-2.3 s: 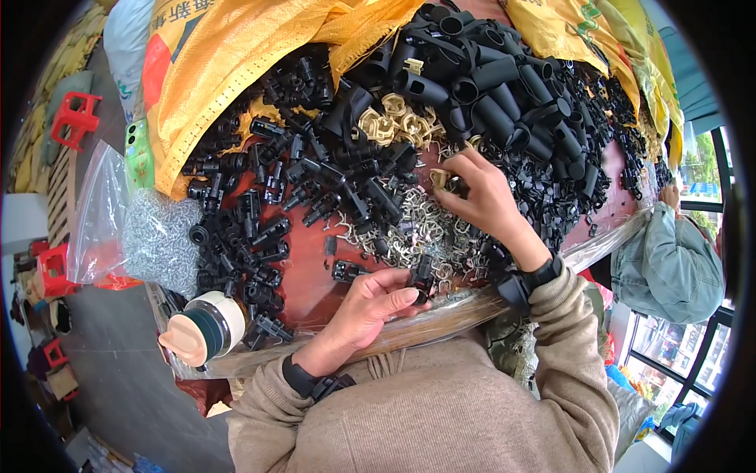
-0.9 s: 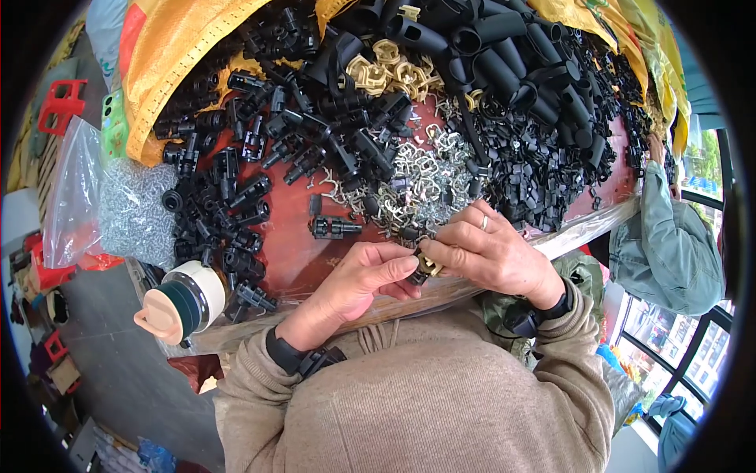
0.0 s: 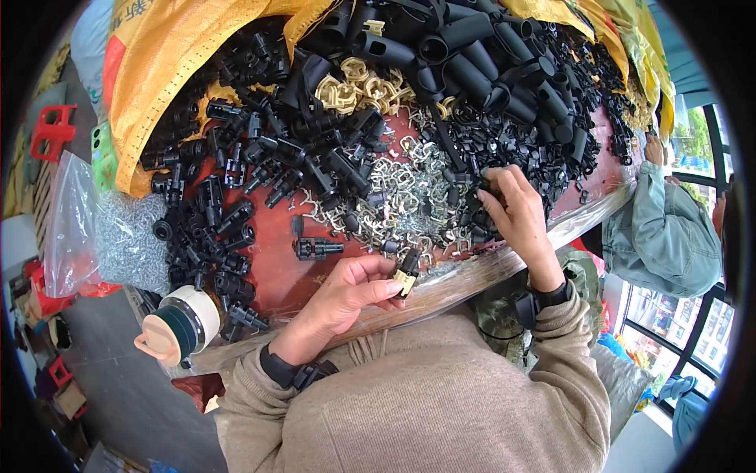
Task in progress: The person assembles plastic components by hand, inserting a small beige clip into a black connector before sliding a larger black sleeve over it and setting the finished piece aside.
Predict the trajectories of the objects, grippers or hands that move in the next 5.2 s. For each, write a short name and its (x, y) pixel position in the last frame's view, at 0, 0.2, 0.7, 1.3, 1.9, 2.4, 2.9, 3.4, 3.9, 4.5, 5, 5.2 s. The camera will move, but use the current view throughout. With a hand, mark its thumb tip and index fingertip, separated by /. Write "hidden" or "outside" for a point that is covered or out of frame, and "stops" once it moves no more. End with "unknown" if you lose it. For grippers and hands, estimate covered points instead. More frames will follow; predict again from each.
black plastic connector: (406, 270) (406, 269) (404, 266) (396, 244) (402, 265) (383, 261) (401, 266) (433, 294) (425, 301) (418, 279) (419, 278) (434, 305)
beige plastic clip: (403, 283) (403, 284) (401, 280) (395, 260) (399, 281) (381, 273) (401, 277) (420, 285) (442, 294) (416, 294) stops
small black plastic button: hidden hidden (491, 186) (442, 222) hidden hidden hidden hidden hidden hidden hidden hidden
left hand: (396, 284)/(405, 276) (395, 285)/(403, 276) (395, 282)/(402, 273) (389, 265)/(399, 246) (396, 291)/(400, 256) (378, 279)/(384, 252) (400, 286)/(398, 255) (415, 297)/(424, 272) (421, 314)/(426, 285) (412, 307)/(416, 273) (415, 299)/(419, 268) (429, 318)/(436, 282)
right hand: (485, 194)/(486, 180) (484, 192)/(485, 182) (494, 188)/(491, 186) (452, 223)/(456, 216) (410, 247)/(413, 251) (413, 267)/(420, 256) (419, 262)/(427, 256) (434, 255)/(438, 275) (439, 268)/(445, 292) (432, 286)/(440, 282) (434, 270)/(444, 277) (442, 256)/(448, 279)

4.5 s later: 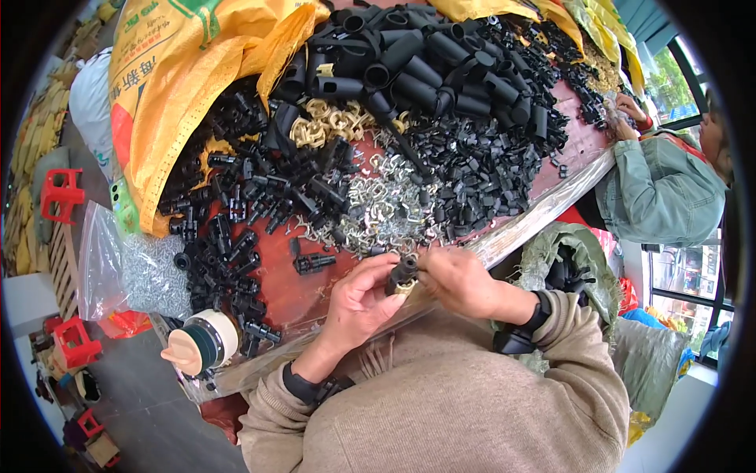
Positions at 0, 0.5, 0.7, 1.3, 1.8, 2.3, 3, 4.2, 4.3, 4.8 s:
black plastic connector: (403, 273) (405, 273) (422, 294) (410, 273) (395, 249) (400, 246) (405, 256) (394, 245) (402, 247) (396, 264)
beige plastic clip: (404, 287) (408, 284) (409, 285) (410, 288) (395, 262) (400, 261) (399, 266) (386, 252) (390, 253) (398, 262)
small black plastic button: hidden hidden hidden hidden (413, 262) (408, 261) (403, 262) (392, 250) hidden hidden
black sleeve with strap: hidden hidden hidden hidden hidden hidden hidden (489, 196) (460, 218) (433, 251)
left hand: (402, 299)/(401, 269) (404, 292)/(404, 265) (420, 307)/(419, 273) (407, 295)/(411, 267) (393, 267)/(401, 248) (395, 266)/(400, 251) (397, 265)/(409, 255) (386, 257)/(386, 238) (392, 258)/(393, 238) (400, 269)/(402, 251)
right hand: (420, 280)/(427, 275) (419, 264)/(430, 270) (425, 252)/(434, 271) (426, 276)/(419, 257) (421, 263)/(421, 254) (405, 274)/(404, 250) (471, 191)/(474, 172) (506, 182)/(490, 176) (479, 202)/(465, 193) (436, 269)/(429, 234)

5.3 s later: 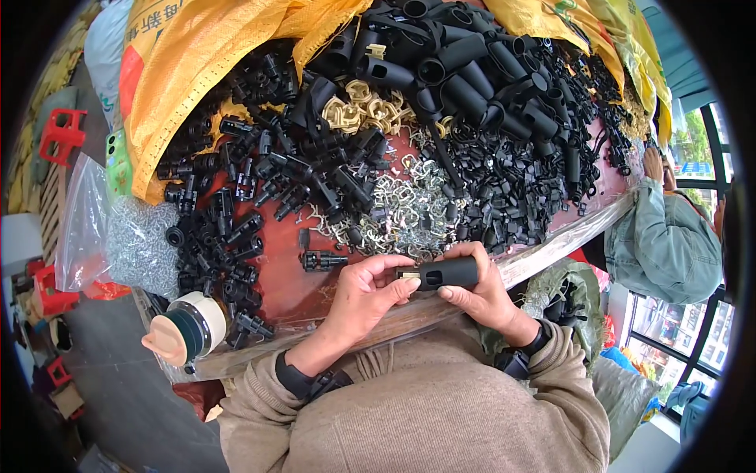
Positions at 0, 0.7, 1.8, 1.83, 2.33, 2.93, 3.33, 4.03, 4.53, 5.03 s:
black sleeve with strap: (449, 273) (441, 272) (433, 297) (434, 296) (448, 315) (554, 335) hidden hidden hidden hidden
black plastic connector: (323, 260) (323, 260) (323, 260) (323, 260) (323, 260) (333, 267) (339, 271) (350, 277) (373, 283) (362, 275)
left hand: (415, 282)/(413, 263) (412, 269)/(413, 256) (425, 303)/(387, 227) (426, 304)/(388, 228) (437, 317)/(411, 254) (369, 284)/(362, 243) (344, 276)/(338, 258) (382, 284)/(370, 268) (400, 285)/(393, 278) (389, 275)/(385, 275)
right hand: (438, 294)/(449, 256) (433, 290)/(446, 255) (449, 346)/(400, 265) (451, 344)/(400, 264) (468, 330)/(432, 298) (544, 347)/(538, 324) (483, 281)/(485, 270) (469, 258)/(473, 253) (413, 275)/(405, 263) (405, 285)/(401, 272)

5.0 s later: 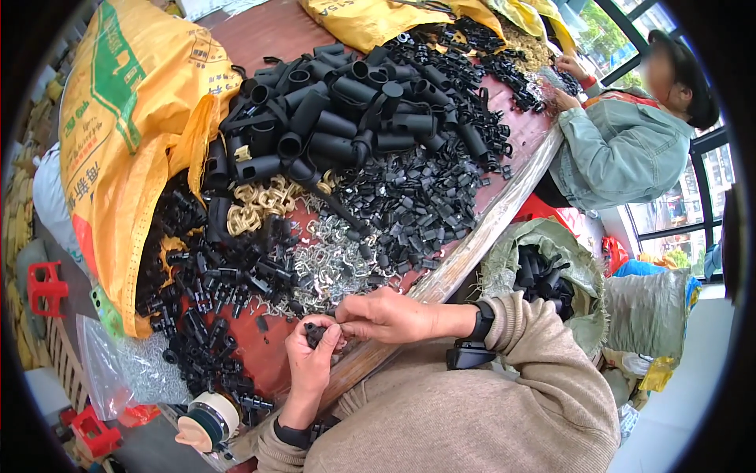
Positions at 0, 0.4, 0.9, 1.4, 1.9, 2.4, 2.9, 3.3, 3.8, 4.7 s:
black plastic connector: (315, 335) (327, 335) (349, 317) (356, 316) (349, 315) (331, 311) (325, 312) (333, 312) (327, 312) (343, 308)
small silver metal clip: hidden hidden hidden hidden hidden hidden (364, 281) (356, 302) (358, 314) (347, 320)
left hand: (336, 326)/(335, 327) (339, 330)/(340, 318) (340, 320)/(349, 303) (356, 326)/(369, 312) (351, 323)/(360, 311) (331, 324)/(336, 312) (324, 323)/(330, 310) (328, 325)/(335, 309) (321, 327)/(332, 307) (337, 321)/(348, 306)
right hand: (348, 330)/(342, 321) (354, 333)/(345, 324) (372, 322)/(363, 316) (374, 332)/(368, 325) (368, 327)/(361, 321) (350, 274)/(342, 266) (360, 279)/(364, 275) (356, 291)/(363, 298) (356, 300)/(358, 302) (358, 318)/(358, 314)

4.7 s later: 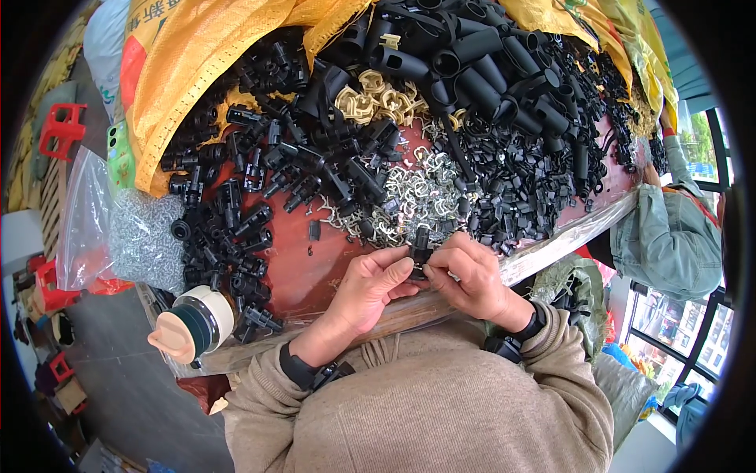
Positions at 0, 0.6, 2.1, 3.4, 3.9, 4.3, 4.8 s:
black plastic connector: (419, 252) (425, 256) (350, 244) (402, 249) (416, 249) (401, 251) (346, 250)
beige plastic clip: hidden hidden hidden (452, 249) (420, 264) (397, 270) (347, 265)
left hand: (406, 263)/(418, 251) (417, 272)/(425, 258) (339, 256)/(347, 243) (392, 263)/(399, 247) (400, 267)/(413, 253) (389, 271)/(400, 262) (340, 267)/(346, 254)
right hand: (430, 270)/(437, 266) (434, 279)/(440, 270) (453, 139)/(452, 121) (467, 242)/(464, 242) (430, 254)/(433, 255) (416, 257)/(425, 243) (373, 235)/(379, 223)

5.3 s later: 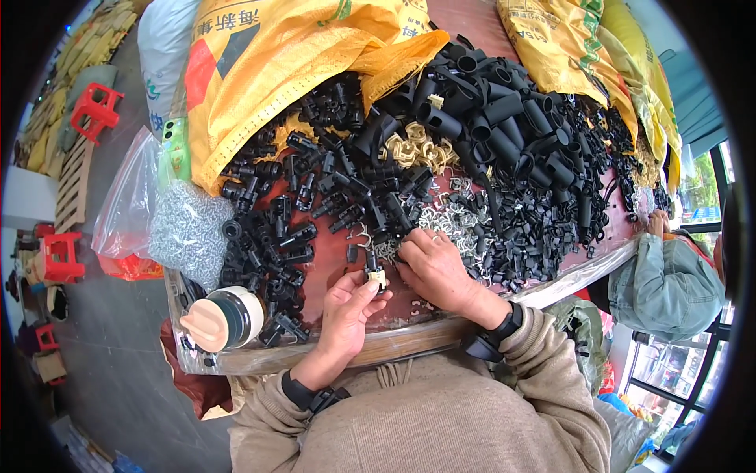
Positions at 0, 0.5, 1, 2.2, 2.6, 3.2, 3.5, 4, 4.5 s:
black plastic connector: (373, 267) (414, 268) (434, 277) (412, 277) (424, 280) (417, 291) (412, 288) (410, 290) hidden
beige plastic clip: (377, 280) (412, 281) hidden (405, 283) (410, 282) (420, 291) (413, 287) (414, 290) hidden
black sleeve with strap: (469, 161) (469, 161) (469, 161) (478, 178) (466, 267) (456, 289) (446, 293) (444, 302) (449, 311)
left hand: (371, 284)/(375, 274) (410, 285)/(410, 270) (416, 287)/(430, 284) (400, 282)/(405, 270) (410, 282)/(415, 274) (422, 293)/(423, 281) (417, 292)/(417, 278) (422, 294)/(418, 275) (427, 300)/(422, 275)
right hand: (404, 267)/(409, 257) (425, 290)/(431, 286) (434, 289)/(431, 268) (489, 201)/(497, 174) (490, 266)/(475, 259) (481, 289)/(467, 274) (469, 299)/(454, 281) (472, 316)/(446, 278) (464, 341)/(417, 295)

